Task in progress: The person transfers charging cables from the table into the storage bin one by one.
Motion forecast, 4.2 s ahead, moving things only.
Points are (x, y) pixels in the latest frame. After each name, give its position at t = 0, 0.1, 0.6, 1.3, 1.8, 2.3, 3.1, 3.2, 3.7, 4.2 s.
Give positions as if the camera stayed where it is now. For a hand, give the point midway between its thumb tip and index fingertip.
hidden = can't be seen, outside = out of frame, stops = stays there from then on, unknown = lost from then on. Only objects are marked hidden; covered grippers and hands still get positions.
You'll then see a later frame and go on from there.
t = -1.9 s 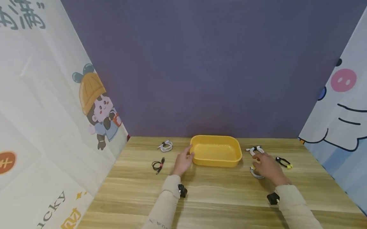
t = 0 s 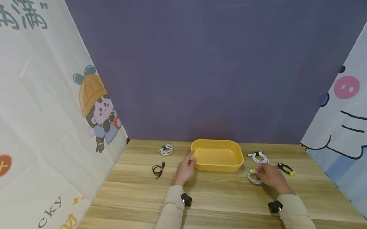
coiled white cable with yellow tie: (255, 176) (254, 175) (250, 168) (243, 160) (237, 156) (233, 155) (228, 156) (227, 157) (226, 159) (226, 160)
right hand: (260, 175) (259, 174) (257, 167) (250, 160) (245, 156) (241, 154) (236, 156) (236, 156) (235, 159) (234, 160)

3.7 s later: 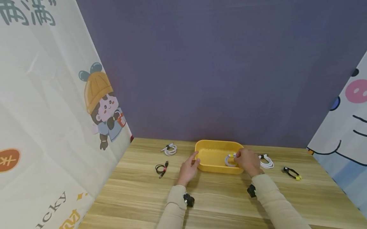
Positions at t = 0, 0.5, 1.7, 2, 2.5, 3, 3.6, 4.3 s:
right hand: (239, 161) (239, 162) (240, 160) (241, 159) (241, 158) (241, 161) (240, 154) (253, 150)

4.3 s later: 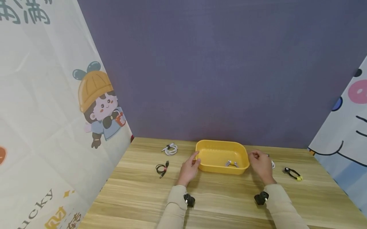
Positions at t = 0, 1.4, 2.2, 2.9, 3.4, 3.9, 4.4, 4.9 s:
coiled white cable with black tie: (271, 163) (271, 163) (263, 161) (262, 161) (262, 159) (261, 157) (260, 152) (257, 151)
right hand: (253, 154) (266, 164) (268, 167) (267, 168) (267, 165) (266, 163) (264, 157) (263, 156)

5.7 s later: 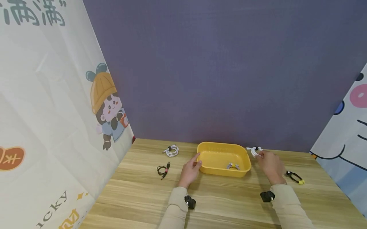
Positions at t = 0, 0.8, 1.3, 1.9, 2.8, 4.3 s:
coiled white cable with black tie: (256, 152) (251, 151) (248, 151) (243, 150) (238, 151) (234, 155)
right hand: (261, 157) (255, 156) (251, 155) (246, 155) (240, 155) (237, 159)

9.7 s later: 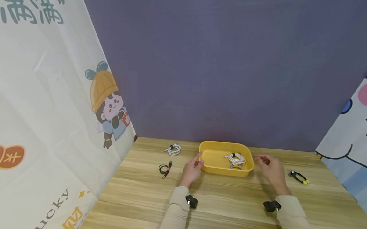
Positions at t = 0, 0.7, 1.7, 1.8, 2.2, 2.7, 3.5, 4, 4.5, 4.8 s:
black and yellow pliers: (299, 177) (299, 177) (299, 177) (299, 177) (298, 177) (296, 179) (295, 176) (292, 171) (283, 164) (276, 161)
right hand: (261, 158) (278, 165) (299, 177) (300, 179) (299, 184) (300, 186) (299, 179) (297, 173) (287, 165) (279, 163)

